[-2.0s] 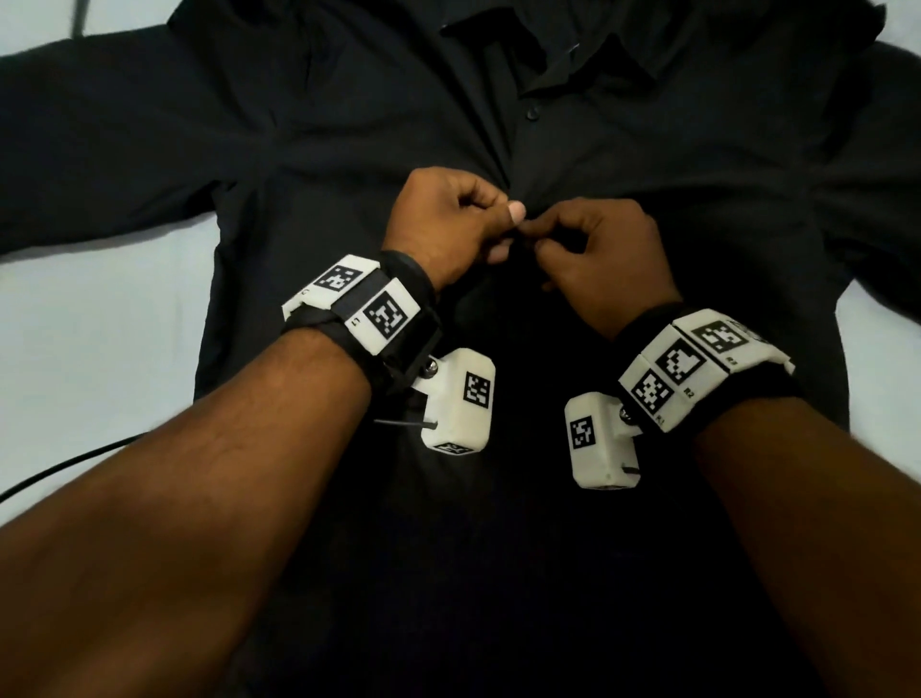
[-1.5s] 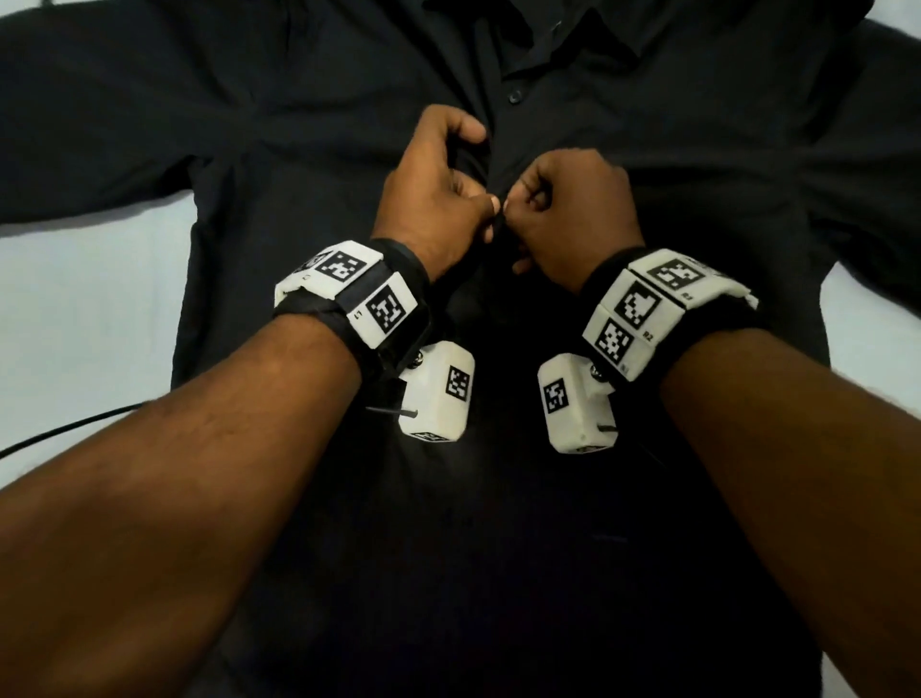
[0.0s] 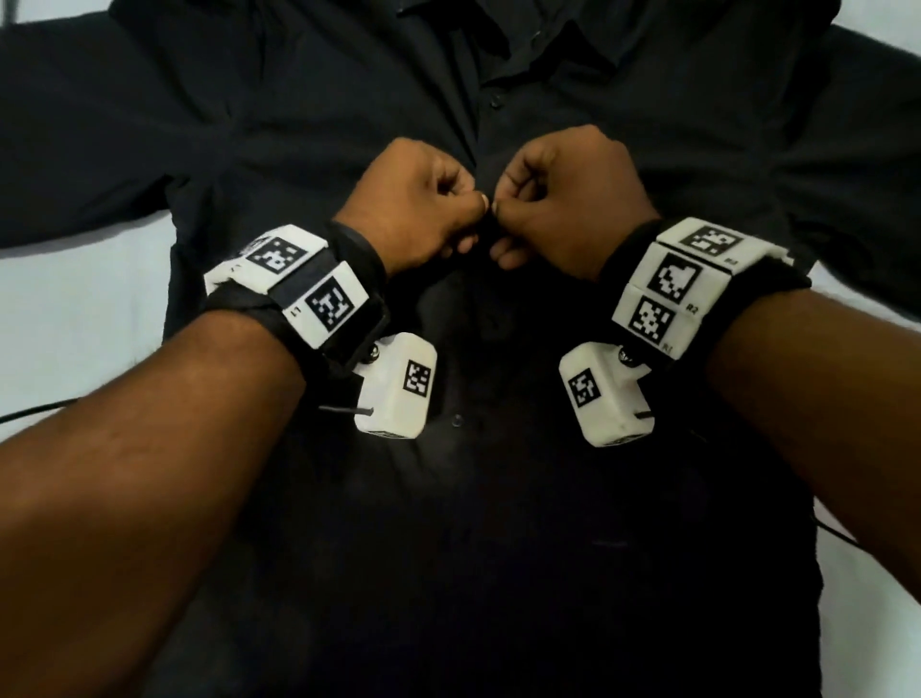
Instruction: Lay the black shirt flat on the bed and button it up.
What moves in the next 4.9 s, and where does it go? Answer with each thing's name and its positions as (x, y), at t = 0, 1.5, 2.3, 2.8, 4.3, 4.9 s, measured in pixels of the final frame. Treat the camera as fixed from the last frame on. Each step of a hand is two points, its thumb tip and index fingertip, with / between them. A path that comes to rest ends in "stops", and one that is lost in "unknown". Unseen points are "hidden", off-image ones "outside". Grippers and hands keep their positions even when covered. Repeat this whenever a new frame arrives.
left hand: (474, 207)/(462, 237) (435, 340)/(447, 321) (468, 320)/(469, 313) (466, 309)/(471, 296) (468, 311)/(463, 298) (453, 314)/(447, 240)
right hand: (502, 205)/(501, 211) (499, 308)/(506, 315) (482, 308)/(489, 307) (491, 309)/(492, 310) (482, 310)/(475, 305) (466, 327)/(484, 316)

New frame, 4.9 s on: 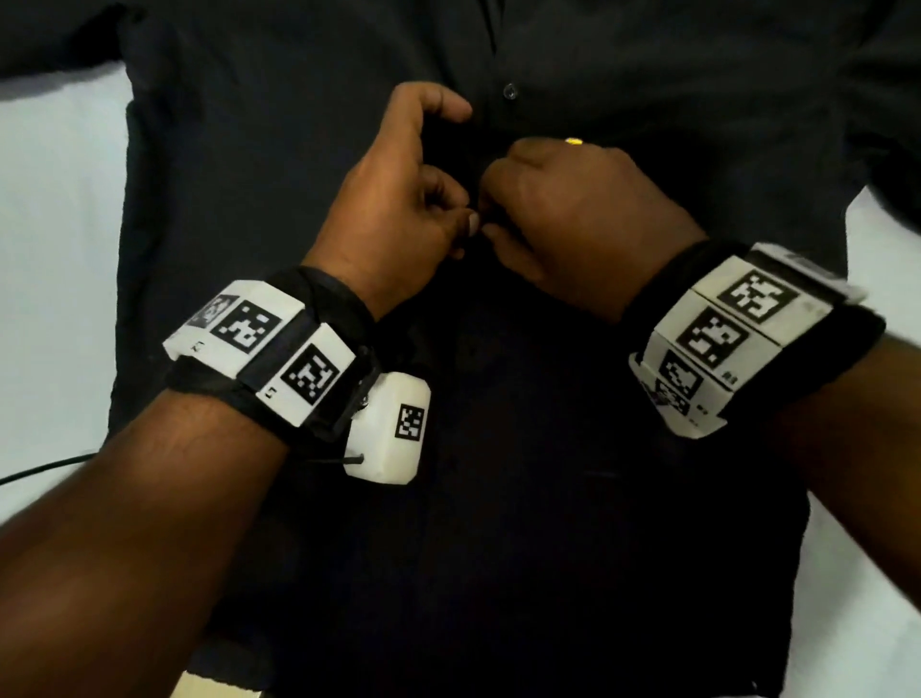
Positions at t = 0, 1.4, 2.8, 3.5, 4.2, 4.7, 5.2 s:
black long-sleeved shirt: (475, 331) (475, 368) (463, 363) (463, 362) (461, 349) (458, 344) (468, 345)
left hand: (464, 220)/(465, 123) (460, 528)/(491, 471) (444, 356)/(444, 343) (446, 358)/(445, 336) (451, 336)/(454, 340) (449, 326)/(452, 332) (462, 340)/(461, 298)
right hand: (482, 227)/(499, 224) (469, 351)/(491, 355) (469, 350)/(473, 370) (468, 349)/(461, 357) (480, 363)/(459, 336) (473, 356)/(456, 340) (468, 332)/(475, 346)

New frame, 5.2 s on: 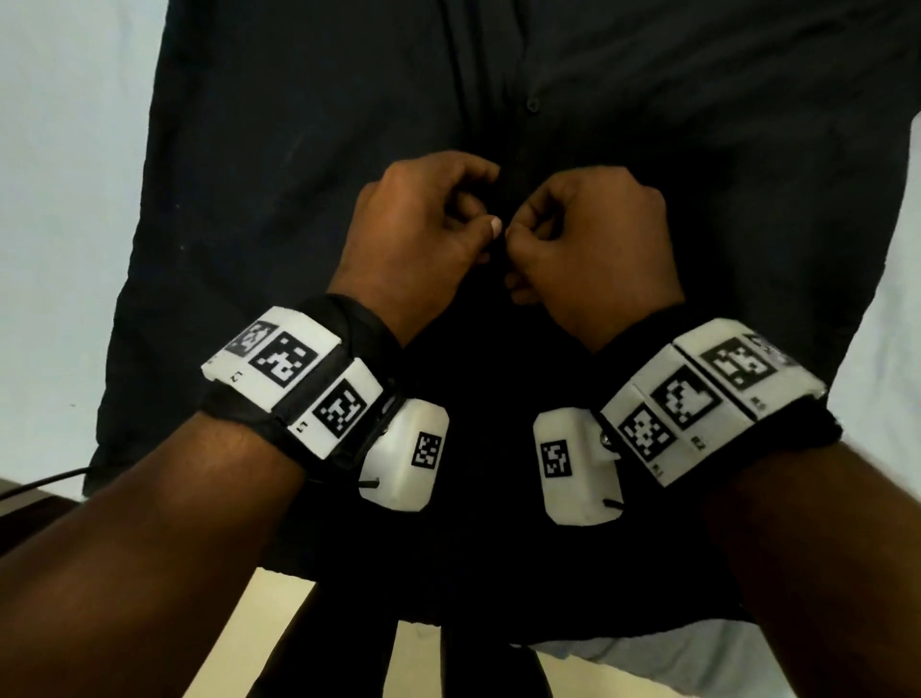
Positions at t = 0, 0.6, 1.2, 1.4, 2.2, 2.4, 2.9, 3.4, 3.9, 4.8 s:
black long-sleeved shirt: (504, 233) (500, 229) (494, 233) (492, 240) (503, 239) (498, 245) (497, 264) (497, 254) stops
left hand: (499, 223)/(502, 182) (488, 218)/(485, 162) (483, 226)/(467, 187) (482, 244)/(461, 189) (506, 270)/(477, 262) (483, 384)/(455, 386) (443, 385)/(451, 360) (451, 366)/(454, 365) (450, 377)/(455, 366) (451, 351)/(458, 349)
right hand: (505, 219)/(511, 235) (517, 232)/(516, 240) (502, 234)/(498, 246) (498, 234)/(498, 244) (518, 237)/(513, 246) (523, 256)/(517, 279) (495, 373)/(525, 389) (471, 374)/(473, 376) (470, 371)/(468, 367) (466, 365)/(464, 372)

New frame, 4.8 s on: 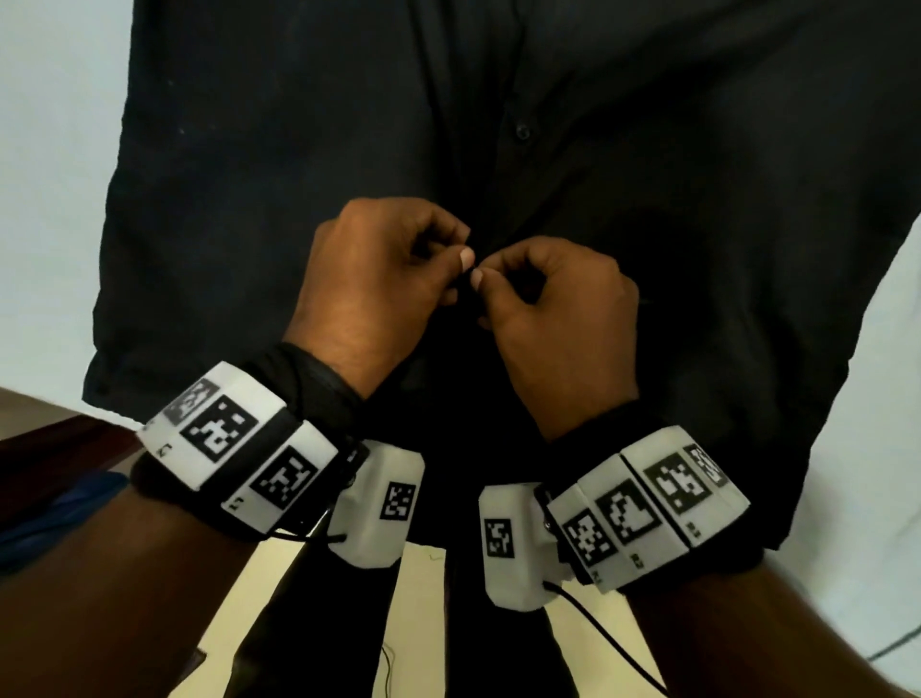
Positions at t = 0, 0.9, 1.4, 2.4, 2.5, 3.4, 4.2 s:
black long-sleeved shirt: (522, 132) (516, 132) (518, 132) (507, 156) (503, 169) (501, 201) (483, 237)
left hand: (467, 248)/(475, 242) (464, 254)/(466, 247) (470, 262)/(461, 189) (448, 463)/(467, 462) (421, 418)/(444, 403) (410, 399)/(408, 393) (419, 388)/(416, 392)
right hand: (483, 263)/(481, 271) (478, 265)/(488, 276) (489, 258)/(488, 264) (473, 372)/(476, 379) (480, 377)/(480, 391) (428, 393)/(429, 386) (427, 404)/(414, 393)

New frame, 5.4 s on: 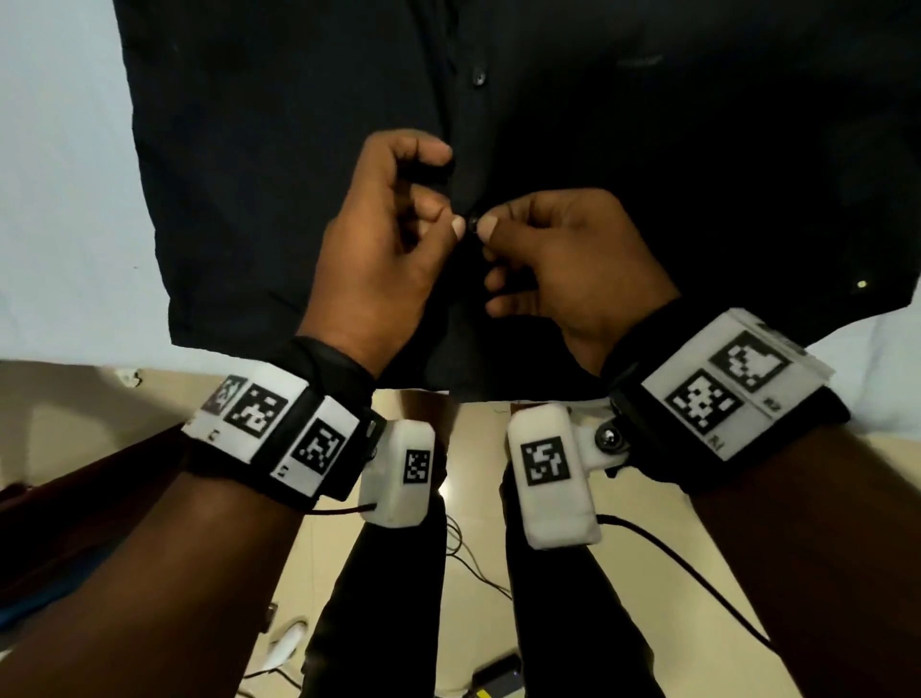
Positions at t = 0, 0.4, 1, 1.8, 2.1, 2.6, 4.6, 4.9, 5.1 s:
black long-sleeved shirt: (486, 43) outside outside outside outside outside outside outside outside
right hand: (481, 221)/(476, 233) outside (825, 291)/(867, 188) (902, 296)/outside (867, 319)/outside outside/(884, 228) outside outside outside

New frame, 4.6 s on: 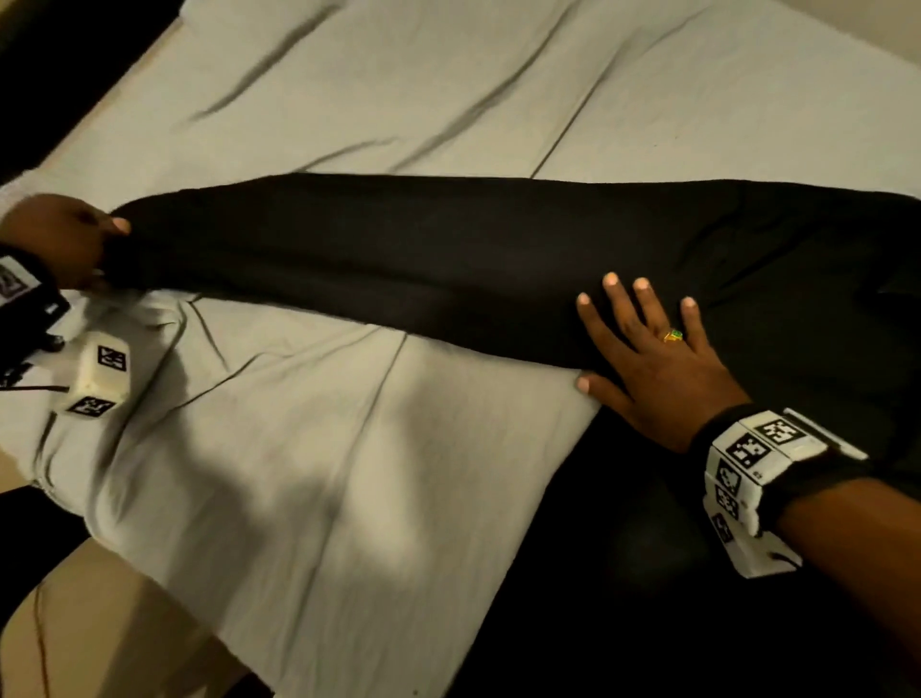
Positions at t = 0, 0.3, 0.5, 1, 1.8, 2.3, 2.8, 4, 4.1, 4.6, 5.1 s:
black long-sleeved shirt: (806, 504) (828, 511) (830, 517) (843, 531) (734, 577) (791, 660) outside outside outside outside outside
left hand: (123, 224)/(121, 231) (189, 236)/(164, 228) (344, 326)/(336, 303) (309, 295)/(331, 244) (215, 275)/(222, 221) (218, 282)/(208, 223) (419, 587)/(380, 596) (588, 524)/(617, 478) (604, 498)/(638, 448) (569, 500)/(588, 403) (486, 651)/(550, 495)
right hand: (581, 378)/(585, 300) (587, 359)/(584, 295) (577, 383)/(580, 293) (580, 304)/(599, 308) (235, 335)/(242, 262) unknown

